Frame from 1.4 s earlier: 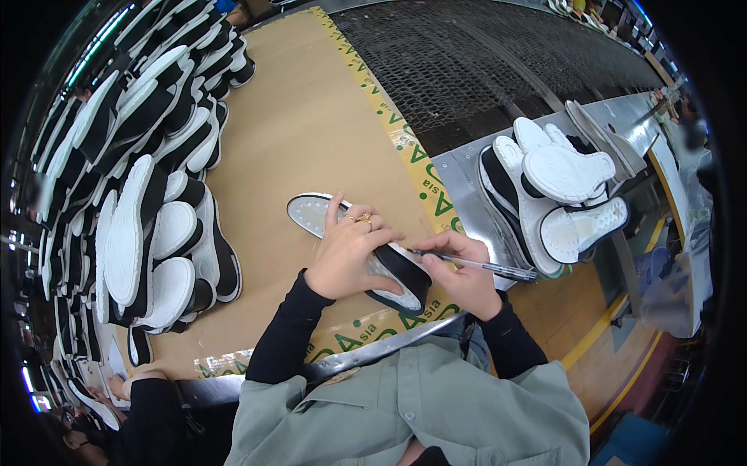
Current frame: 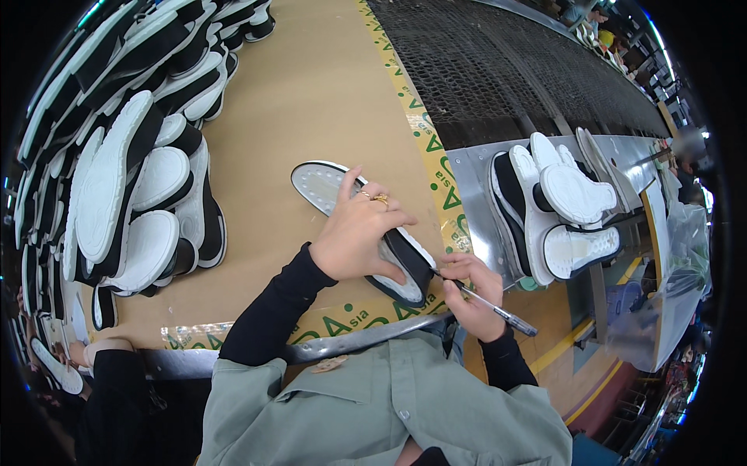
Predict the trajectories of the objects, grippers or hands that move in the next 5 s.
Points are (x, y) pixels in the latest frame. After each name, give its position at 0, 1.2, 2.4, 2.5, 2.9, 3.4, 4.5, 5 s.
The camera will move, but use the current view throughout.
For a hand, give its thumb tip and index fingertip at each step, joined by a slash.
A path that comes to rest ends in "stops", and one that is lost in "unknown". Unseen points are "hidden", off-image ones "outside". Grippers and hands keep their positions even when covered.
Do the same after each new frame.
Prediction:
clear pen with black grip: (483, 302) (519, 307) (515, 301) (509, 301) (480, 301) (473, 300) (585, 318) (604, 269)
black and white shoe sole: (364, 233) (384, 239) (401, 238) (400, 237) (386, 224) (385, 218) (335, 158) (337, 161)
black and white shoe sole: (581, 248) (581, 248) (581, 248) (581, 248) (581, 248) (581, 248) (581, 248) (565, 240)
left hand: (399, 280)/(412, 227) (441, 288)/(453, 223) (420, 269)/(392, 171) (414, 263)/(389, 167) (380, 223)/(372, 153) (362, 194)/(369, 146) (253, 124)/(265, 122) (257, 132)/(231, 126)
right hand: (446, 284)/(447, 276) (473, 269)/(481, 262) (469, 253)/(477, 253) (462, 251)/(470, 251) (436, 251)/(445, 251) (434, 269)/(442, 265) (611, 264)/(612, 253) (611, 241)/(606, 243)

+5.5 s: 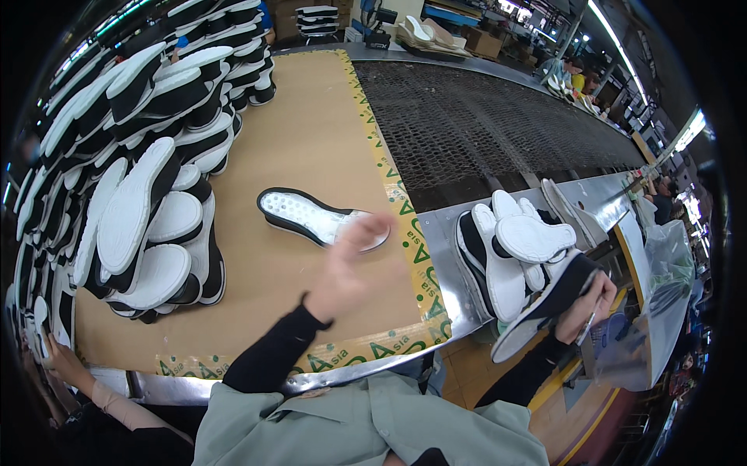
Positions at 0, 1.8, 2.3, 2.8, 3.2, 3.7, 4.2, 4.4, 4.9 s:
clear pen with black grip: (591, 317) (383, 289) (396, 288) (409, 297) (439, 305) (453, 321) (468, 315) (486, 311) (482, 305)
black and white shoe sole: (546, 305) (333, 306) (333, 301) (335, 298) (334, 301) (335, 298) (357, 297) (374, 289) (373, 279)
left hand: (397, 276)/(384, 222) (323, 291)/(324, 274) (321, 290)/(323, 273) (333, 303)/(334, 282) (330, 306)/(332, 286) (354, 327)/(366, 290) (394, 328)/(403, 281) (395, 317)/(399, 252) (379, 285)/(367, 215)
right hand: (597, 273)/(592, 275) (342, 289)/(341, 278) (353, 290)/(351, 280) (368, 300)/(366, 291) (403, 311)/(401, 304) (418, 318)/(423, 315) (427, 308)/(431, 302) (440, 298)/(448, 291) (425, 275)/(438, 265)

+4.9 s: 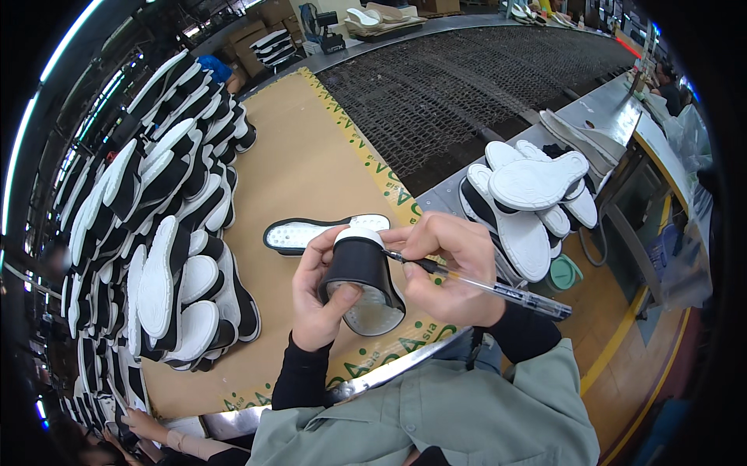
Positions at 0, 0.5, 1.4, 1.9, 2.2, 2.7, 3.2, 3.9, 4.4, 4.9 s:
clear pen with black grip: (476, 282) (463, 279) (420, 319) (434, 326) (431, 325) (431, 317) (425, 320) (434, 329) (450, 282) (459, 249)
black and white shoe sole: (365, 283) (357, 283) (329, 270) (330, 271) (328, 270) (325, 270) (325, 271) (326, 270) (318, 273) (373, 275)
left hand: (361, 290)/(342, 226) (352, 293)/(335, 227) (294, 258)/(302, 216) (293, 258)/(302, 215) (288, 252)/(298, 216) (289, 252)/(297, 216) (290, 252)/(298, 216) (288, 245)/(294, 216) (281, 250)/(286, 216) (396, 320)/(370, 216)
right hand: (406, 268)/(413, 255) (397, 265)/(401, 255) (378, 295)/(382, 288) (392, 304)/(396, 298) (391, 306)/(397, 300) (386, 298)/(390, 291) (384, 299)/(387, 290) (392, 304)/(398, 300) (396, 262)/(386, 249) (388, 266)/(392, 202)

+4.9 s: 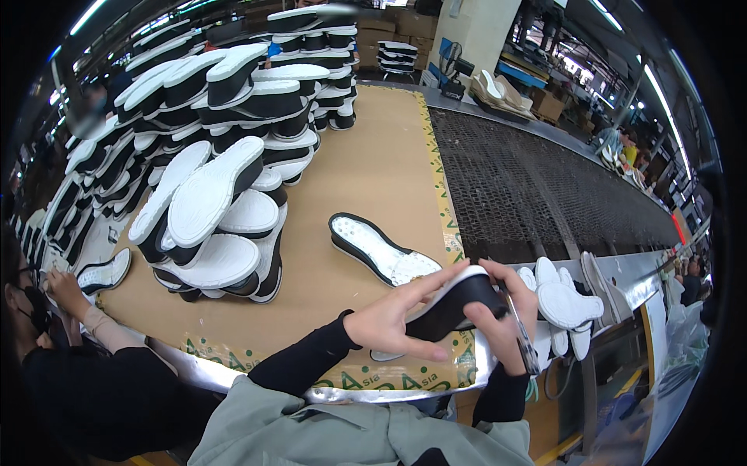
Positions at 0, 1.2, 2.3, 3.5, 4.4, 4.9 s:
clear pen with black grip: (518, 326) (514, 340) (429, 293) (294, 173) (374, 232) (554, 339)
black and white shoe sole: (385, 253) (382, 322) (374, 362) (267, 235) hidden hidden
black and white shoe sole: (441, 312) (419, 300) (352, 331) (249, 199) (239, 200) (239, 200)
left hand: (445, 357)/(462, 265) (346, 322)/(345, 259) (312, 313)/(317, 259) (149, 241)/(151, 230) (116, 282)/(96, 253) (280, 305)/(243, 219)
right hand: (462, 312)/(485, 265) (475, 337)/(495, 299) (381, 313)/(350, 262) (267, 166)/(289, 161) (347, 204)/(361, 179) (556, 303)/(570, 288)

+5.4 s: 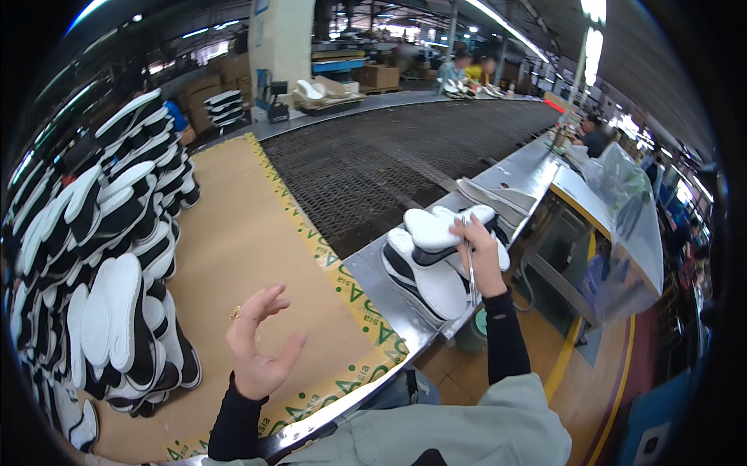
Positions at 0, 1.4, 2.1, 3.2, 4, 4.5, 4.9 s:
clear pen with black grip: (470, 266) (401, 339) (407, 365) (356, 342) (376, 341) (359, 335) (405, 354)
black and white shoe sole: (448, 228) (317, 345) (297, 357) (292, 354) (293, 357) stops
left hand: (298, 336)/(275, 290) (283, 344)/(268, 328) (282, 347)/(270, 327) (306, 359)/(284, 333) (308, 358)/(284, 335) (304, 355)/(282, 331) (303, 361)/(282, 336)
right hand: (460, 241)/(456, 226) (369, 320)/(366, 316) (367, 345)/(364, 342) (313, 346)/(310, 338) (341, 351)/(334, 345) (319, 345)/(315, 339) (367, 358)/(362, 353)

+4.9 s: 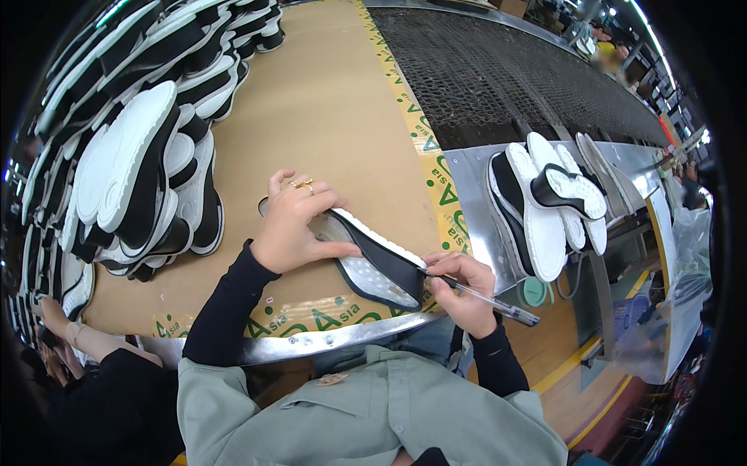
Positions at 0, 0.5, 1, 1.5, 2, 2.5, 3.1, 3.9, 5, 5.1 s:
clear pen with black grip: (479, 296) (469, 315) (536, 304) (507, 307) (465, 304) (471, 309) (483, 312) (463, 278) (443, 284) (431, 284)
black and white shoe sole: (350, 250) (332, 247) (388, 253) (375, 227) (360, 212) (356, 208) (345, 201) (310, 138) stops
black and white shoe sole: (568, 191) (568, 191) (568, 191) (568, 191) (568, 191) (568, 191) (568, 191) (568, 191) (373, 201) (366, 225)
left hand: (357, 257)/(342, 216) (401, 309)/(407, 264) (439, 316)/(450, 223) (384, 274)/(386, 151) (316, 206)/(364, 138) (288, 177)/(356, 135) (279, 134)/(335, 118) (443, 163)/(429, 110) (386, 258)/(316, 179) (356, 242)/(306, 152)
right hand: (434, 281)/(431, 273) (424, 290)/(427, 282) (483, 279)/(491, 271) (445, 248)/(462, 238) (417, 253)/(425, 248) (424, 274)/(429, 266) (436, 284)/(440, 274) (432, 250)/(432, 245) (408, 262)/(423, 217) (400, 275)/(407, 230)

